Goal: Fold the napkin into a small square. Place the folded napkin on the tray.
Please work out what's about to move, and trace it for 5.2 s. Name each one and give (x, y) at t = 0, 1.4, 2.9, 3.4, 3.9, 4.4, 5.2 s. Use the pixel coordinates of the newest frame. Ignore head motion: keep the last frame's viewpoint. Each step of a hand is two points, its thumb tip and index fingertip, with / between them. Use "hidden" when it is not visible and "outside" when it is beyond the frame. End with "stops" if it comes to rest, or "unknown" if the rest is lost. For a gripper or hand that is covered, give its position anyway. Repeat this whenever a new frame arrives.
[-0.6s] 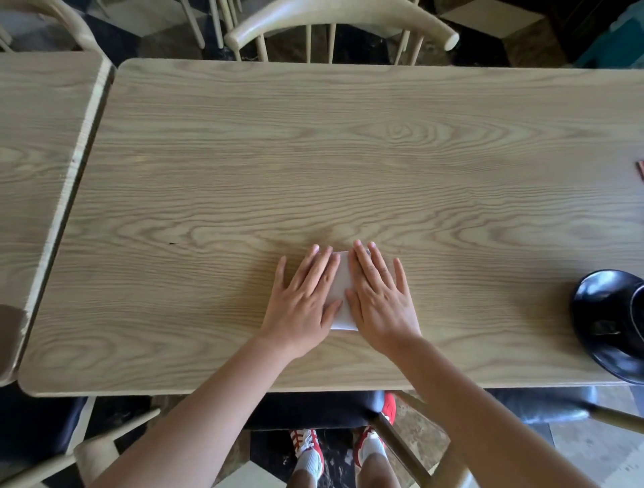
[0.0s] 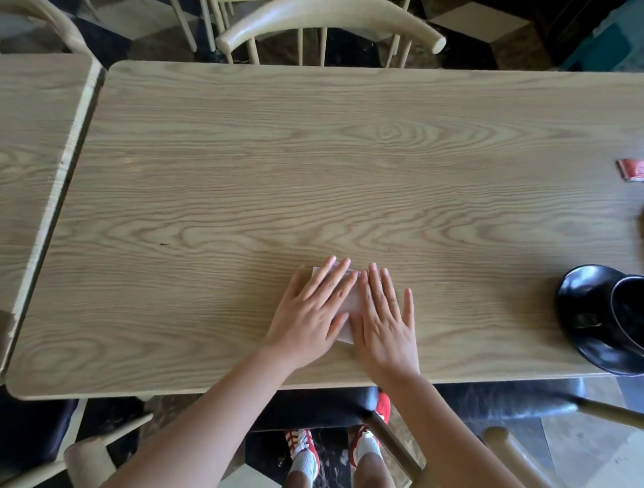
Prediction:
white folded napkin: (344, 305) (430, 359) hidden outside outside outside outside
left hand: (346, 310)/(351, 271) (339, 254)/(346, 277) unknown
right hand: (353, 310)/(366, 272) (470, 284)/(464, 299) unknown

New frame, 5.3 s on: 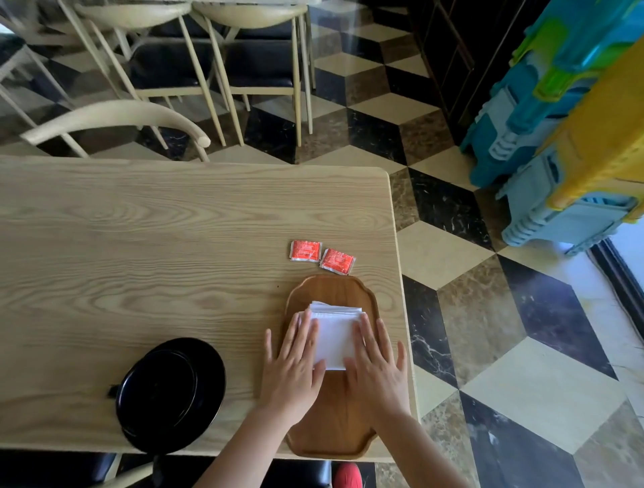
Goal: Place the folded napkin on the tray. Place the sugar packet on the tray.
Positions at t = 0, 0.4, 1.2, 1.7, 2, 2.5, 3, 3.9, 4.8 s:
red sugar packet: (306, 251) (306, 251) (305, 254) (299, 204) (248, 142) hidden hidden hidden (324, 409)
red sugar packet: (338, 262) (338, 262) (339, 260) (336, 201) (307, 143) hidden hidden hidden hidden
left hand: (321, 359)/(312, 322) (320, 334)/(320, 311) (296, 260)/(293, 249) (305, 215)/(299, 192) (288, 154)/(269, 104) unknown
right hand: (351, 356)/(359, 322) (349, 344)/(356, 332) (338, 258)/(350, 248) (343, 200)/(349, 185) (328, 145)/(335, 107) (239, 147)/(201, 128) unknown

